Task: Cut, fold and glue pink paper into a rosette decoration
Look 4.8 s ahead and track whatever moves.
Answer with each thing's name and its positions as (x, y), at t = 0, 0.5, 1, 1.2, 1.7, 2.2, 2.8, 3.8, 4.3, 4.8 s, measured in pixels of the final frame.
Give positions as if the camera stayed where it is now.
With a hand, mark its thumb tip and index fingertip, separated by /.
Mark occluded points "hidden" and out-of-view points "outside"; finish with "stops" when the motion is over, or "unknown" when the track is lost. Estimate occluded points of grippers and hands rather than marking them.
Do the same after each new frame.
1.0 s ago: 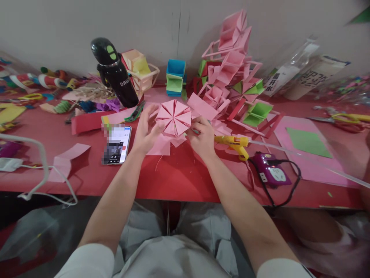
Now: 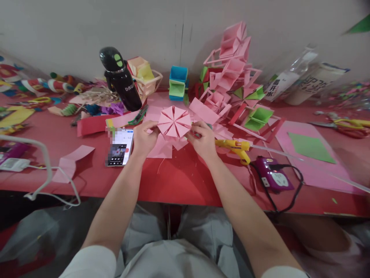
pink folded paper rosette: (174, 122) (176, 123) (177, 123) (177, 123) (172, 123) (177, 121) (185, 121) (177, 119) (175, 121) (175, 121)
left hand: (159, 128)/(163, 126) (161, 130)/(165, 129) (164, 131)/(168, 130) (165, 132)/(168, 129) (161, 130)/(164, 128) (160, 129)/(163, 126) (177, 126)/(177, 141) (167, 125)/(165, 135) stops
right hand: (186, 133)/(187, 134) (188, 131)/(187, 130) (193, 132)/(192, 136) (192, 133)/(192, 136) (185, 132)/(187, 123) (190, 130)/(186, 131) (180, 131)/(178, 133) (189, 124)/(191, 115) (185, 126)/(188, 118) (185, 128)/(189, 118)

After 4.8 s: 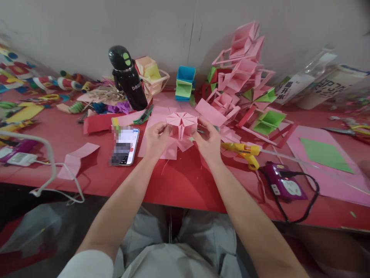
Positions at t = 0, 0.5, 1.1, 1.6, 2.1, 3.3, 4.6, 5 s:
left hand: (170, 126)/(169, 135) (173, 128)/(174, 132) (173, 129)/(171, 135) (176, 131)/(175, 123) (169, 130)/(170, 125) (171, 130)/(173, 135) (169, 130)/(171, 136) (175, 130)/(174, 132)
right hand: (192, 129)/(196, 119) (191, 130)/(198, 119) (191, 130)/(198, 120) (195, 129)/(203, 119) (199, 126)/(200, 120) (193, 130)/(196, 138) (192, 132)/(196, 138) (196, 130)/(199, 138)

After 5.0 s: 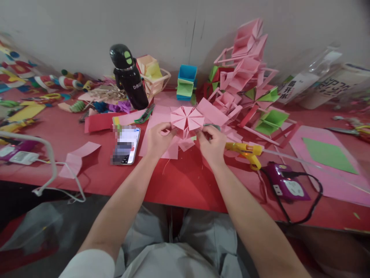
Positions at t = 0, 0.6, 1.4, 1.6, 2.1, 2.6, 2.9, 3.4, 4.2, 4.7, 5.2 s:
left hand: (176, 129)/(176, 132) (173, 129)/(169, 136) (172, 128)/(173, 129) (176, 131)/(174, 134) (174, 130)/(171, 136) (176, 133)/(173, 137) (174, 132)/(168, 138) (176, 131)/(176, 135) (173, 130)/(173, 139) (179, 130)/(177, 134) (173, 128)/(170, 135)
right hand: (198, 130)/(201, 138) (194, 131)/(198, 136) (191, 130)/(196, 131) (198, 129)/(200, 134) (193, 133)/(199, 138) (197, 134)/(203, 140) (194, 134)/(203, 141) (198, 132)/(204, 141) (199, 131)/(203, 141) (200, 130)/(204, 140) (196, 129)/(197, 136)

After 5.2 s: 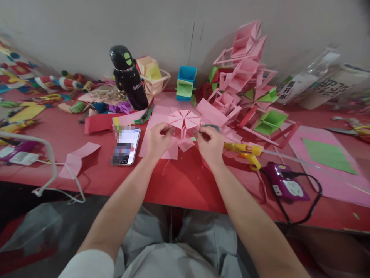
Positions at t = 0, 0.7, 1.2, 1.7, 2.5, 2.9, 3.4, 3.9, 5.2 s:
pink folded paper rosette: (184, 120) (185, 121) (192, 118) (181, 117) (187, 120) (185, 121) (187, 121) (187, 123) (154, 106)
pink paper strip: (185, 145) (185, 145) (185, 145) (185, 145) (185, 145) (185, 145) (185, 145) (185, 145) (180, 136)
left hand: (173, 129)/(170, 136) (171, 133)/(168, 137) (186, 136)/(182, 135) (172, 127)/(169, 135) (178, 130)/(175, 135) (175, 131)/(169, 138) (175, 132)/(170, 138) (175, 128)/(170, 118) (154, 114)/(151, 117)
right hand: (195, 130)/(197, 136) (195, 134)/(203, 141) (199, 132)/(204, 140) (198, 128)/(199, 125) (197, 132)/(198, 139) (196, 133)/(195, 135) (199, 133)/(196, 136) (203, 134)/(197, 130) (188, 148)/(187, 142)

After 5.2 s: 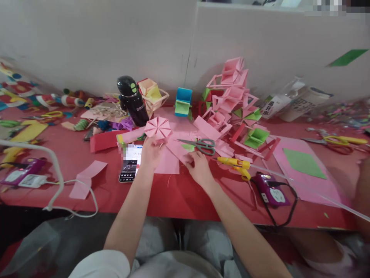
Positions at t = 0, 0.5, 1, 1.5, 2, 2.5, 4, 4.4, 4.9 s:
pink folded paper rosette: (158, 128) (165, 125) (164, 128) stops
pink paper strip: (180, 151) (191, 154) (187, 176) (184, 176) (185, 166) (185, 166) (185, 172) stops
left hand: (158, 136)/(154, 137) (167, 129)/(158, 122) (176, 171)/(177, 165) (174, 172)/(176, 169) (180, 162)/(180, 159) (183, 164)/(182, 160) (186, 167)/(185, 165) (185, 166)/(184, 164) (178, 164)/(178, 160)
right hand: (188, 162)/(187, 156) (197, 169)/(194, 163) (200, 177)/(201, 179) (199, 173)/(194, 168) (193, 161)/(191, 161) (190, 162)/(189, 159) (186, 167)/(185, 165) (186, 166)/(186, 165) (189, 166)/(188, 163)

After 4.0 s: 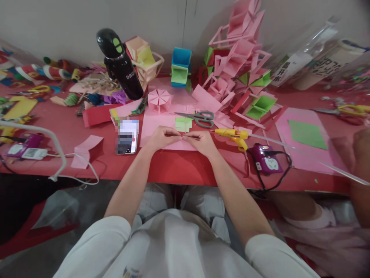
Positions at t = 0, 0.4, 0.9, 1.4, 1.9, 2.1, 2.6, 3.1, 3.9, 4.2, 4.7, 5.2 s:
left hand: (182, 138)/(181, 137) (181, 137)/(181, 136) (174, 136)/(174, 133) (175, 134)/(175, 133) (174, 134)/(173, 131) (175, 135)/(174, 132) (171, 134)/(171, 130) (172, 134)/(172, 131) (178, 136)/(177, 132) (180, 137)/(179, 134) stops
right hand: (182, 138)/(181, 137) (182, 137)/(182, 137) (186, 137)/(185, 135) (186, 136)/(185, 134) (187, 134)/(186, 133) (186, 135)/(185, 133) (188, 134)/(186, 133) (189, 135)/(188, 133) (187, 135)/(186, 132) (184, 136)/(184, 134) stops

